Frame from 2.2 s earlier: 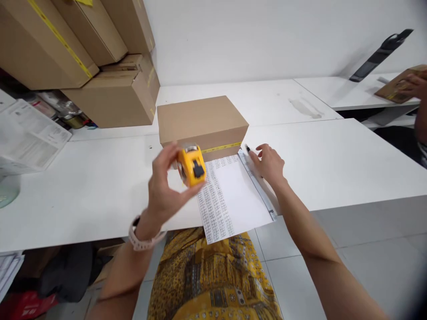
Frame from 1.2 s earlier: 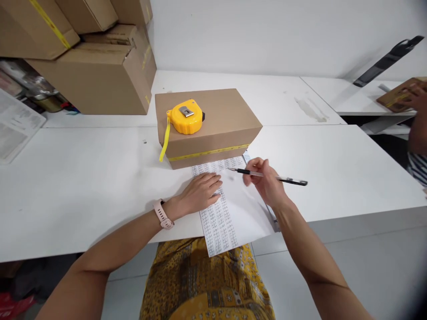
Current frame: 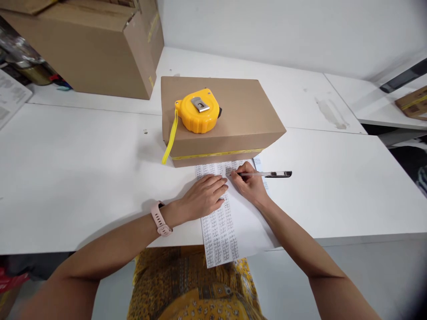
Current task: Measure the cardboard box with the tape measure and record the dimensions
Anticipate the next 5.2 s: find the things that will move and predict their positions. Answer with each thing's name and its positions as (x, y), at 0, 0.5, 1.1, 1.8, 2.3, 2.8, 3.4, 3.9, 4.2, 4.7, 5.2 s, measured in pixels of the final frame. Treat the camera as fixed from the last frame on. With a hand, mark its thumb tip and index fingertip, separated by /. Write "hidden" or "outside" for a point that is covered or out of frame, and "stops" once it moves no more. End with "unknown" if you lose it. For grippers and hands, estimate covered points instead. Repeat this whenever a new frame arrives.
black and clear pen: (263, 174) (262, 174) (263, 173) (263, 172) (265, 170) (264, 170) (265, 169) (266, 168) (266, 168) (311, 179) (260, 179)
left hand: (224, 198)/(229, 190) (224, 198)/(229, 190) (224, 198)/(228, 190) (223, 198)/(227, 189) (223, 198)/(228, 189) (223, 198)/(228, 189) (223, 198)/(228, 189) (223, 198)/(229, 190) (224, 198)/(228, 190) (223, 198)/(228, 190) (205, 159)/(208, 145)
right hand: (231, 172)/(239, 177) (230, 173)/(239, 178) (232, 172)/(240, 176) (233, 172)/(241, 176) (235, 171)/(243, 175) (234, 171)/(242, 175) (235, 172)/(243, 175) (236, 171)/(244, 174) (236, 171)/(244, 174) (281, 153)/(280, 156) (272, 164)/(264, 150)

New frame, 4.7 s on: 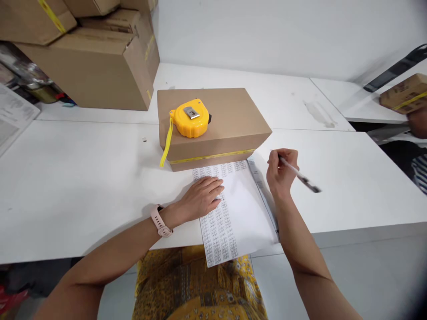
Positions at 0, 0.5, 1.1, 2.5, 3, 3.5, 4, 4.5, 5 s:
yellow tape measure: (191, 118) (191, 118) (211, 126) (120, 116) (118, 124) (121, 129) (117, 136) (119, 133) (187, 226)
black and clear pen: (298, 174) (253, 180) stops
cardboard box with yellow tape stripe: (212, 128) (212, 128) (212, 128) (212, 128) (204, 137) (205, 133) (206, 134) (195, 142) (195, 142)
left hand: (220, 198)/(225, 190) (198, 160)/(199, 147) (210, 112)/(202, 102) (111, 95)/(126, 105) (107, 105)/(123, 111) (107, 111)/(124, 118) (103, 119)/(124, 129) (111, 116)/(129, 127) (190, 250)/(202, 212)
right hand: (271, 153)/(271, 155) (266, 164)/(257, 151) (282, 110)/(249, 132) (241, 102)/(246, 114) (237, 94)/(232, 97) (232, 83)/(219, 96) (227, 89)/(223, 99) (223, 96)/(239, 103) (215, 42)/(224, 75)

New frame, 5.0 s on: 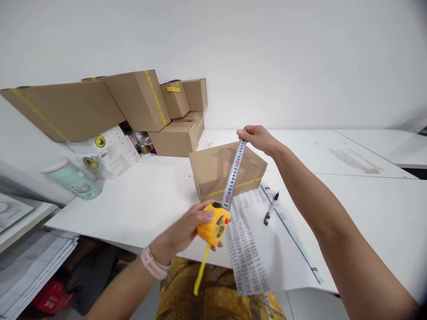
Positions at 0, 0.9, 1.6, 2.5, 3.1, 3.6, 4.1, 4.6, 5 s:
yellow tape measure: (214, 224) (231, 196) (250, 201) (187, 208) (182, 184) (232, 221) (247, 213) (261, 222) (257, 222)
cardboard box with yellow tape stripe: (227, 172) (227, 172) (227, 172) (227, 172) (235, 174) (231, 175) stops
left hand: (216, 212)/(224, 210) (228, 178)/(234, 188) (251, 184)/(248, 191) (194, 206)/(186, 196) (180, 173)/(183, 174) (235, 210)/(233, 204) (252, 194)/(249, 202) (262, 203)/(264, 208) (259, 208)/(258, 208)
right hand: (235, 129)/(241, 140) (225, 145)/(221, 141) (224, 147)/(219, 147) (265, 146)/(257, 149) (257, 140)/(260, 151) (251, 144)/(247, 146) (237, 141)/(231, 140) (234, 148)/(230, 150) (237, 140)/(233, 144)

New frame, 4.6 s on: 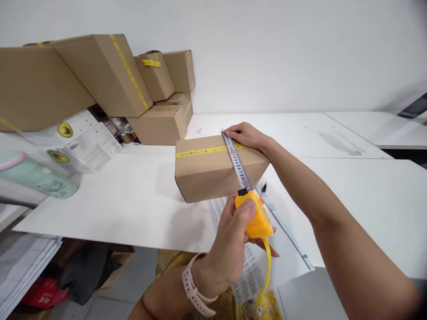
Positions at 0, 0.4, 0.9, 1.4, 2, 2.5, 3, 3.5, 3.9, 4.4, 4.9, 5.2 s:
yellow tape measure: (254, 214) (249, 214) (176, 201) (176, 221) (188, 202) (175, 200) (222, 239) (221, 196) (213, 152) stops
black and clear pen: (264, 190) (264, 190) (264, 190) (264, 190) (264, 190) (264, 190) (264, 190) (264, 190) (267, 197) (338, 184) (260, 186) (254, 180)
cardboard box with yellow tape stripe: (220, 167) (220, 167) (219, 167) (216, 166) (226, 159) stops
left hand: (256, 199)/(257, 200) (253, 205)/(251, 201) (177, 197)/(170, 187) (179, 220)/(171, 201) (197, 203)/(188, 191) (189, 207)/(176, 188) (225, 254)/(230, 223) (229, 207)/(223, 174) (221, 159)/(219, 145) (246, 247)/(250, 212) (240, 249)/(248, 214) (241, 247)/(246, 214)
right hand: (224, 135)/(220, 137) (227, 125)/(223, 130) (254, 143)/(249, 152) (263, 170)/(260, 149) (262, 177)/(269, 155) (268, 173)/(269, 164) (291, 173)/(280, 170) (276, 179)/(276, 189) (259, 192)/(263, 191) (326, 187)/(318, 176) (259, 187)/(246, 191) (247, 185)/(248, 189)

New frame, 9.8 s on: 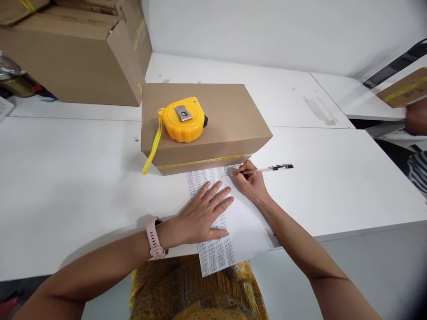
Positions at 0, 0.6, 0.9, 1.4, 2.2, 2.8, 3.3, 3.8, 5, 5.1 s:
yellow tape measure: (184, 120) (184, 120) (184, 120) (184, 120) (184, 120) (185, 120) (252, 153) (81, 107) (99, 105) (99, 105)
black and clear pen: (263, 170) (264, 169) (264, 169) (290, 163) (269, 176) (247, 174) stops
right hand: (233, 172)/(241, 175) (234, 171)/(241, 175) (234, 171)/(241, 175) (252, 162)/(259, 167) (268, 162)/(257, 157) (273, 158)/(267, 147) (317, 126)/(270, 140) (291, 87)/(304, 92) (245, 98)/(251, 113) (243, 101)/(254, 112)

